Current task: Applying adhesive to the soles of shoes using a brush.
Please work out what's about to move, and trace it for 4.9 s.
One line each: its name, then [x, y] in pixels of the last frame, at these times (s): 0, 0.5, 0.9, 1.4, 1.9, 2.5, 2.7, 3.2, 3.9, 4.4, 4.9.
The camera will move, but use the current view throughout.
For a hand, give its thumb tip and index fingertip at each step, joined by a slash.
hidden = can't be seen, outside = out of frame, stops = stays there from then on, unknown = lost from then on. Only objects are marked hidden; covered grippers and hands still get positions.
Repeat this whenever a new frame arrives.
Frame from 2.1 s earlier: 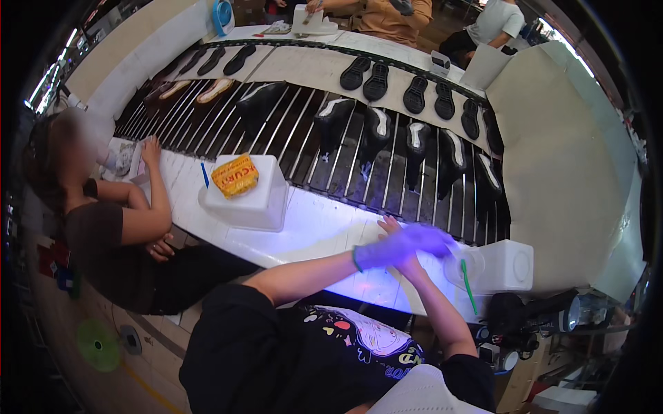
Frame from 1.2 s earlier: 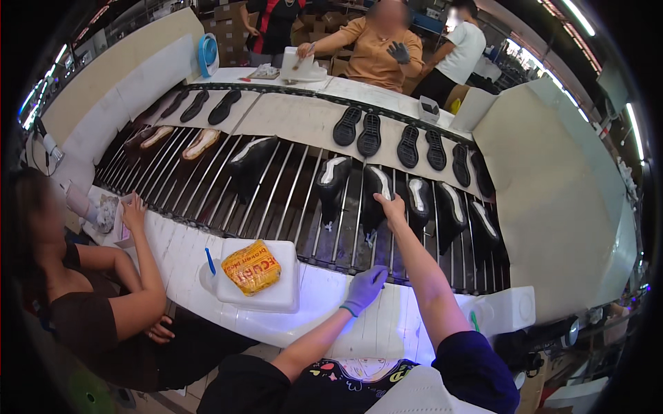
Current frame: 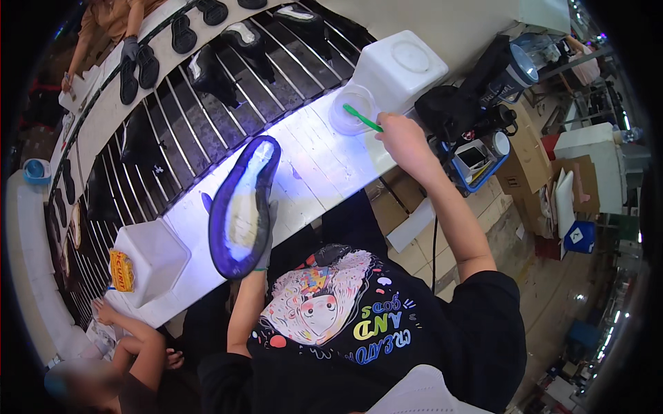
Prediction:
black lasted shoe with white underside: [245, 207] [241, 203] [231, 211] [239, 215] [231, 218] [244, 220] [250, 220] [240, 225] [235, 224] [220, 227] [222, 231]
green adhesive brush: [362, 118] [375, 112] [375, 109] [318, 205] [322, 220] [316, 125] [326, 174] [318, 158] [309, 181] [310, 222] [311, 210]
left hand: [273, 206]/[252, 189] [286, 214]/[248, 186] [288, 214]/[255, 185] [244, 208]/[265, 183] [309, 216]/[250, 206] [318, 212]/[259, 198] [316, 215]/[261, 199] [311, 208]/[258, 198] [305, 209]/[255, 190] [290, 197]/[246, 174] [305, 219]/[267, 171]
right hand: [382, 134]/[382, 127] [384, 129]/[386, 126] [378, 127]/[374, 122] [314, 211]/[308, 202] [316, 223]/[310, 213] [314, 140]/[319, 139] [316, 182]/[319, 181] [316, 172]/[318, 170] [305, 198]/[302, 189] [304, 230]/[301, 222] [305, 218]/[294, 201]

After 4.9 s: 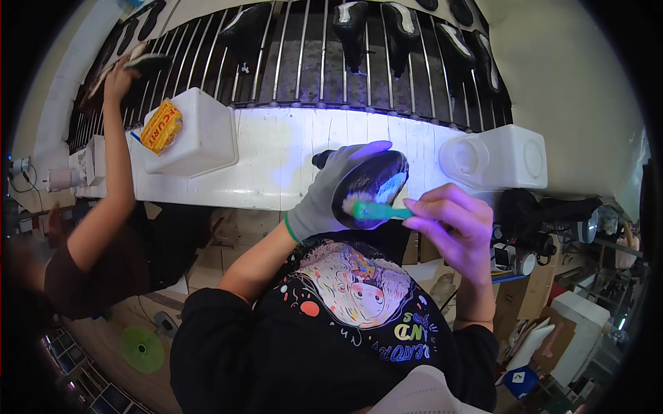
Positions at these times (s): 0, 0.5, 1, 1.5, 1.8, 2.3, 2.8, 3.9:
black lasted shoe with white underside: [370, 188] [376, 160] [371, 134] [363, 175] [355, 194] [363, 204] stops
green adhesive brush: [383, 212] [393, 160] [391, 165] [468, 166] [470, 166] [471, 166] [390, 194] [383, 133]
left hand: [381, 218]/[388, 157] [375, 212]/[398, 154] [368, 175]/[381, 123] [343, 137]/[372, 147] [334, 160]/[365, 168] [344, 171]/[369, 182] [352, 175]/[374, 184] [354, 173]/[373, 184]
right hand: [408, 224]/[414, 205] [423, 172]/[431, 161] [428, 163]/[433, 152] [472, 184]/[477, 183] [471, 182]/[469, 183] [469, 175]/[462, 168] [404, 203]/[407, 199] [394, 138]/[404, 141]

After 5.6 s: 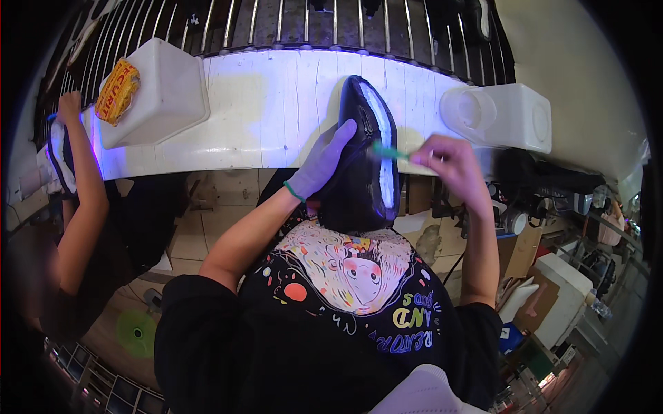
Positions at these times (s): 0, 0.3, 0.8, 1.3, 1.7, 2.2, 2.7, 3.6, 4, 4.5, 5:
black lasted shoe with white underside: [363, 157] [358, 143] [367, 159] [381, 193] [376, 191] [365, 163] [365, 66] [363, 87] [297, 102] [293, 92] [251, 68]
green adhesive brush: [394, 153] [397, 167] [416, 182] [418, 161] [428, 180] [415, 149] [455, 67] [420, 117] [421, 73] [378, 68] [377, 69]
left hand: [350, 124]/[364, 130] [350, 101]/[365, 113] [385, 109]/[399, 125] [439, 211]/[429, 203] [421, 206]/[421, 196] [403, 137]/[416, 126] [380, 108]/[367, 53] [365, 134]/[356, 54] [298, 103]/[265, 71] [304, 158]/[278, 100] [255, 106]/[225, 79]
right hand: [411, 170]/[414, 168] [415, 170]/[417, 167] [434, 183]/[433, 175] [438, 167]/[439, 154] [443, 184]/[439, 167] [432, 157]/[434, 147] [467, 90]/[465, 83] [444, 123]/[446, 110] [430, 88]/[427, 85] [387, 82]/[389, 81] [387, 82]/[388, 82]

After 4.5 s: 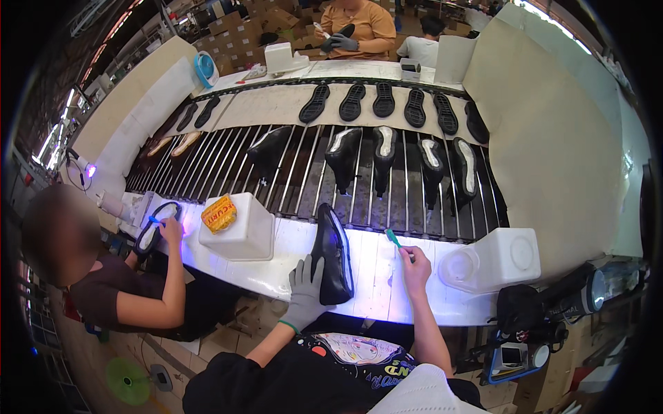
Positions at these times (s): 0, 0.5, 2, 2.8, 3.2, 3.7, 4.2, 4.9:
black lasted shoe with white underside: [331, 256] [306, 233] [287, 157] stops
black lasted shoe with white underside: [384, 155] [384, 155] [384, 155] [383, 156] [364, 164] [329, 237] [332, 273] [363, 289]
green adhesive brush: [396, 241] [394, 242] hidden [414, 243] [413, 242] [464, 264] [463, 274] [450, 270]
left hand: [333, 305]/[321, 259] [305, 260]/[289, 236] [354, 145]/[350, 139] [372, 134]/[382, 139] [335, 141]/[355, 137] [316, 246]/[299, 224] [349, 288]/[336, 263] [351, 287]/[378, 278]

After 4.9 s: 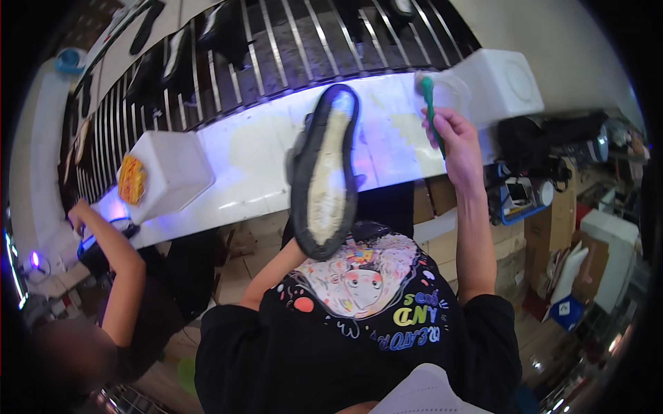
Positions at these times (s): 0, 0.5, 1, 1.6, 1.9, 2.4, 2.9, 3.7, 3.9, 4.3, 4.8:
black lasted shoe with white underside: [325, 172] [348, 175] [354, 174] [355, 171] [353, 170] [352, 169] [351, 159] [350, 159] [353, 133] [353, 118] [310, 110]
green adhesive brush: [430, 107] [360, 177] [368, 108] [374, 136] [369, 168] [367, 144] [382, 149] [362, 176] [354, 132] [370, 70] [449, 103]
left hand: [309, 175]/[339, 147] [357, 175]/[315, 150] [361, 169]/[323, 155] [358, 165]/[326, 146] [357, 165]/[327, 141] [358, 168]/[331, 132] [365, 161]/[333, 124] [360, 199]/[347, 122] [350, 187]/[357, 126] [337, 167]/[364, 110] [311, 146]/[311, 108]
right hand: [432, 119]/[424, 112] [375, 186]/[374, 175] [384, 122]/[388, 122] [391, 146]/[392, 146] [389, 177]/[389, 170] [388, 172]/[390, 163] [401, 170]/[405, 173] [387, 181]/[384, 168] [385, 140]/[387, 126] [388, 92]/[392, 76] [462, 121]/[466, 118]

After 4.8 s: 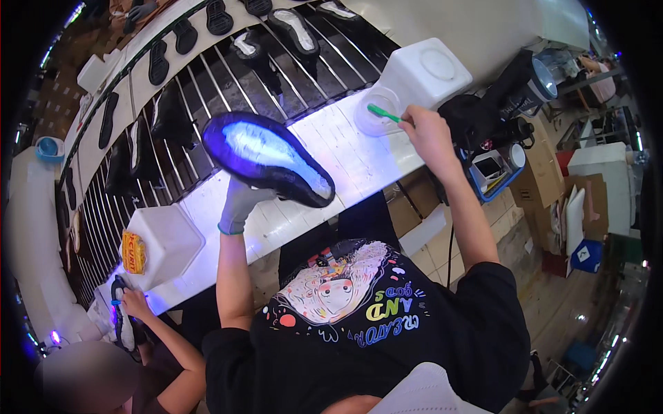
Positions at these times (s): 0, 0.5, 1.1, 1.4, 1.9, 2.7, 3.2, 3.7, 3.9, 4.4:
black lasted shoe with white underside: [267, 159] [317, 208] [329, 209] [328, 210] [330, 209] [332, 210] [325, 204] [309, 187] [310, 189] [327, 207]
green adhesive brush: [384, 114] [387, 120] [344, 208] [332, 184] [307, 149] [342, 196] [333, 187] [325, 176] [343, 198] [340, 193]
left hand: [275, 190]/[268, 157] [283, 191]/[313, 181] [298, 193]/[324, 184] [299, 192]/[323, 186] [302, 191]/[327, 190] [304, 193]/[327, 186] [298, 186]/[320, 184] [278, 167]/[300, 161] [279, 160]/[304, 160] [309, 160]/[334, 160]
right hand: [401, 125]/[404, 121] [396, 128]/[397, 131] [361, 205]/[357, 198] [348, 184]/[349, 179] [320, 149]/[328, 144] [358, 190]/[361, 185] [352, 183]/[354, 177] [343, 173]/[345, 167] [357, 191]/[355, 184] [357, 189]/[354, 178]

